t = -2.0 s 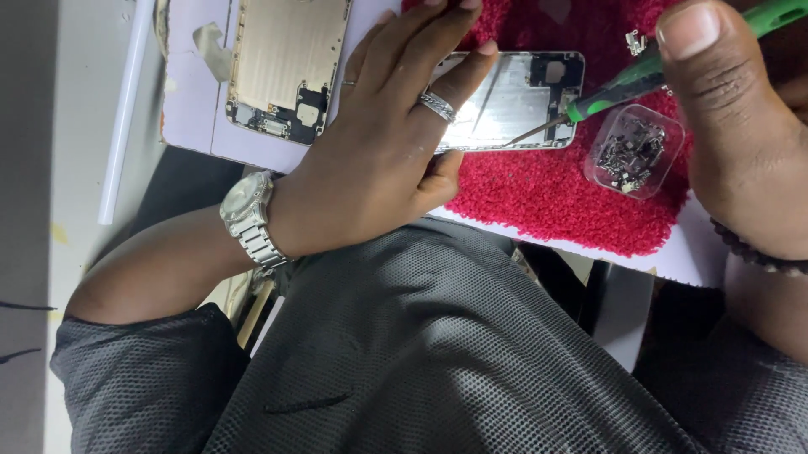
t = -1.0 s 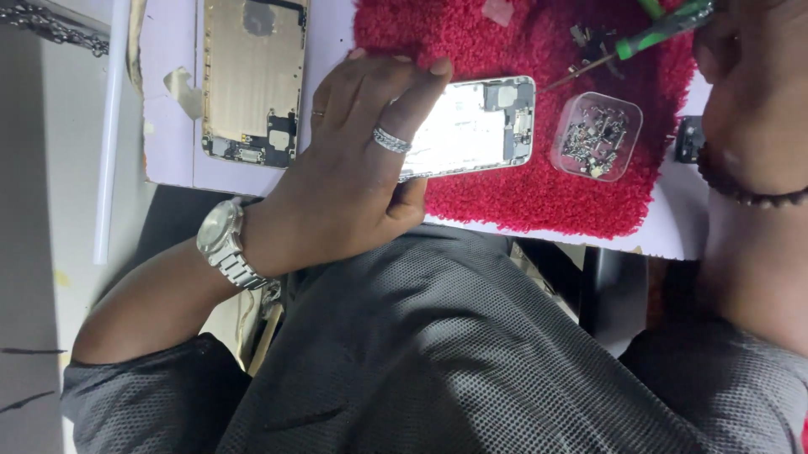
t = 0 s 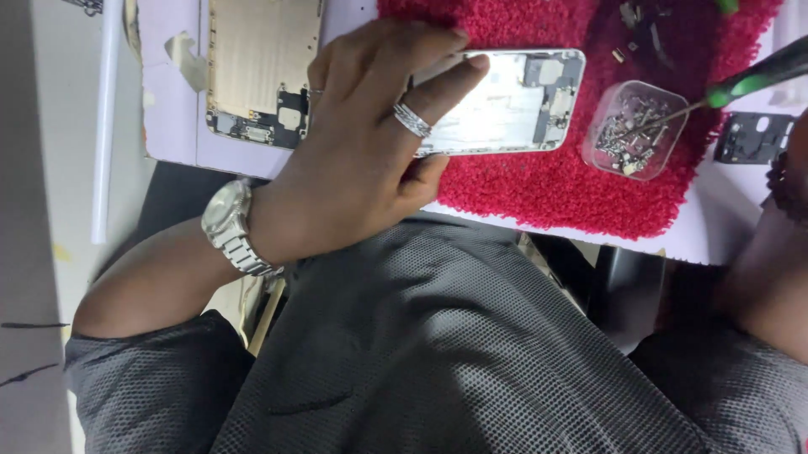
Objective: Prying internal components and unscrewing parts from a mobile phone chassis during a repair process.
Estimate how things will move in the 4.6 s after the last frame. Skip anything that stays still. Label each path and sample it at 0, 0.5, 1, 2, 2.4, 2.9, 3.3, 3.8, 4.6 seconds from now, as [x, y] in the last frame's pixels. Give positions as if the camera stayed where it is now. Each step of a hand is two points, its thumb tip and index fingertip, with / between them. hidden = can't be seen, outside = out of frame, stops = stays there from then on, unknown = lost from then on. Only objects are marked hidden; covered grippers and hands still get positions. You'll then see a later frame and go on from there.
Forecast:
silver phone chassis: [477, 103] [463, 89] [463, 89] [465, 106] [461, 106] [462, 103] [459, 101] stops
green and black screwdriver: [751, 81] [688, 42] [709, 30] [623, 121] [624, 133] [617, 135] [611, 144] [511, 231] [521, 228]
left hand: [436, 146]/[474, 72] [572, 183]/[644, 155] [618, 165]/[696, 134] [443, 112]/[488, 25] [442, 109]/[489, 25] [453, 112]/[488, 25] [447, 108]/[485, 25] [428, 111]/[470, 56] [444, 113]/[438, 139]
right hand: [768, 67]/[775, 78] [795, 97]/[769, 113] outside/[780, 95] [641, 103]/[688, 42] [644, 123]/[693, 62] [630, 126]/[686, 72] [608, 153]/[688, 104] [490, 280]/[528, 303] [501, 275]/[544, 301]

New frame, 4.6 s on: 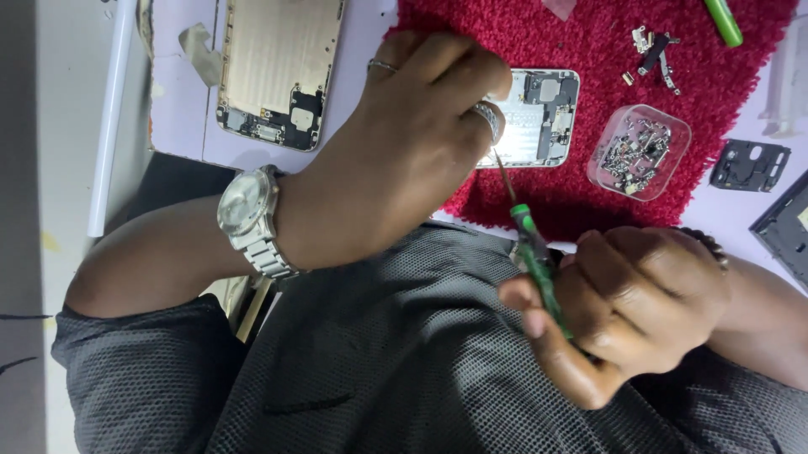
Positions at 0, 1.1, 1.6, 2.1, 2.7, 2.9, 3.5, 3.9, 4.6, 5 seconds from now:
silver phone chassis: [473, 117] [538, 135] [538, 135] [509, 142] [498, 155] [506, 153] [502, 152] [507, 150] [514, 144] [517, 148]
green and black screwdriver: [533, 250] hidden hidden [615, 50] [668, 173] [655, 173] [643, 169] [647, 168] [648, 142] [648, 160]
left hand: [461, 130]/[454, 156] [438, 28]/[491, 15] [557, 59]/[611, 85] [493, 177]/[496, 68] [471, 160]/[498, 109] [486, 136]/[514, 120] [509, 132]/[512, 119] [498, 119]/[518, 123] [513, 117]/[517, 127] [530, 132]/[522, 127]

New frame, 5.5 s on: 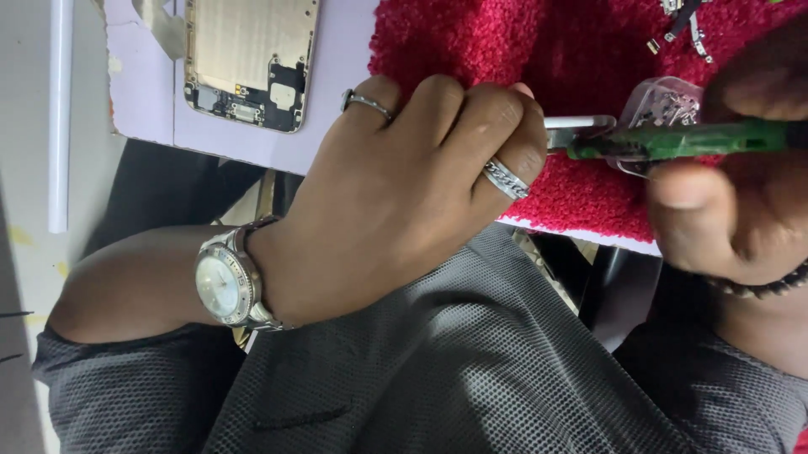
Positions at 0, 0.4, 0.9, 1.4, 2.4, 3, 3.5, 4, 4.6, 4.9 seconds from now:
silver phone chassis: [500, 139] [494, 136] [493, 135] [491, 135] [460, 130] [486, 124] [486, 124] [496, 116] [528, 145] [525, 143]
green and black screwdriver: [656, 143] [656, 152] [661, 139] [699, 123] outside [715, 60] hidden hidden [690, 138] [685, 134]
left hand: [518, 117]/[511, 110] [511, 112]/[506, 114] [487, 98]/[513, 95] [456, 90]/[555, 73] [436, 143]/[535, 84] [591, 229]/[672, 178] [653, 220]/[716, 183] [502, 189]/[509, 50] [501, 120]/[546, 102] [501, 128]/[533, 102]
right hand: [683, 156]/[742, 92] [668, 150]/[686, 139] [712, 130]/[660, 142] outside/[730, 97] outside outside/[799, 75] unknown

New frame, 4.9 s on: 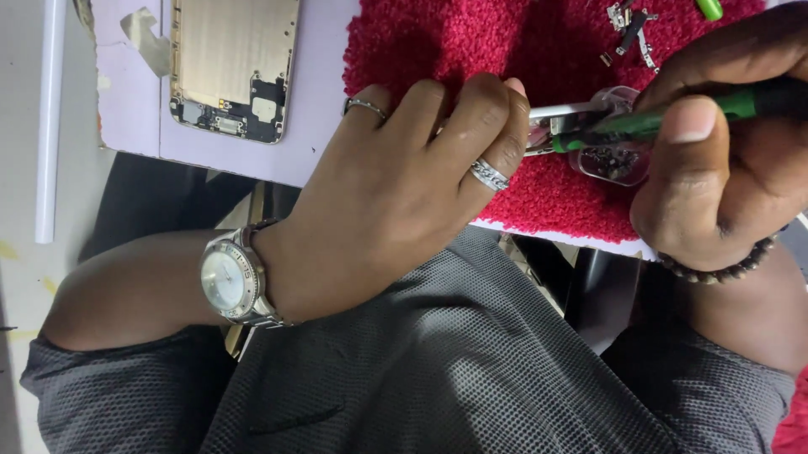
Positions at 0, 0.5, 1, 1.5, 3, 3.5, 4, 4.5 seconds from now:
silver phone chassis: [492, 136] [494, 136] [496, 134] [497, 131] [468, 110] [468, 110] [475, 108] [460, 108]
green and black screwdriver: [638, 124] [631, 124] [620, 147] [624, 143] [681, 43] [688, 55] [707, 93] [655, 125]
left hand: [469, 122]/[497, 96] [480, 112]/[504, 99] [481, 109]/[505, 96] [477, 108]/[513, 84] [520, 180]/[591, 144] [610, 208]/[668, 154] [478, 178]/[512, 62] [478, 154]/[514, 49]
right hand: [697, 98]/[646, 108] [672, 109]/[678, 81] [609, 161]/[680, 109] [606, 167]/[698, 107] [801, 109]/[781, 120] unknown

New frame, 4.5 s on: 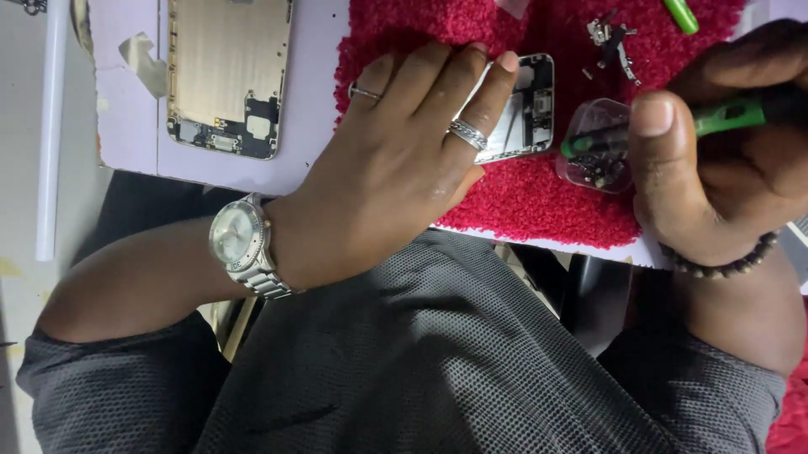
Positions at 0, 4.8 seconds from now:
silver phone chassis: [457, 117] [443, 140]
green and black screwdriver: [644, 131] [621, 43]
left hand: [476, 161]/[508, 62] [418, 204]/[396, 96]
right hand: [658, 101]/[713, 100] [734, 76]/[744, 51]

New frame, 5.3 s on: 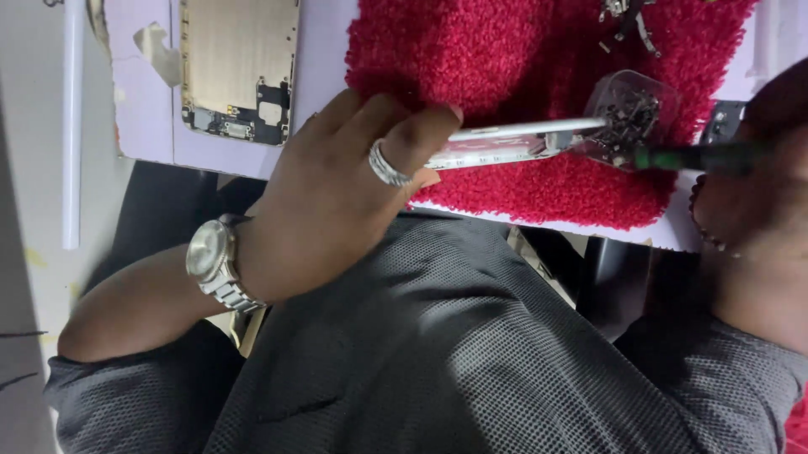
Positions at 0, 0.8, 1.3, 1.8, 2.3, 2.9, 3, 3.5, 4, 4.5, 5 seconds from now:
silver phone chassis: [492, 145] [489, 154] [469, 120] [468, 124] [522, 125] [515, 118] [516, 118] [521, 116] [512, 119] [504, 117] [507, 114]
green and black screwdriver: [694, 158] [592, 187] [608, 132] [607, 112] [611, 140] [600, 136] [601, 136] [600, 127] [575, 103] [565, 118] [574, 117]
left hand: [425, 153]/[444, 124] [393, 149]/[449, 121] [413, 170]/[405, 47] [418, 174]/[392, 102] [405, 143]/[478, 87] [422, 129]/[475, 82] [417, 131]/[475, 82] [408, 132]/[477, 79] [401, 132]/[474, 80] [396, 136]/[467, 79] [388, 135]/[467, 73]
right hand: [760, 132]/[749, 123] [587, 190]/[634, 193] [653, 134]/[640, 106] [677, 111]/[647, 90] [643, 138]/[646, 112] [627, 130]/[630, 127] [630, 127]/[630, 122] [629, 112]/[631, 96] [580, 84]/[627, 25] [555, 106]/[594, 107] [547, 180]/[611, 96]

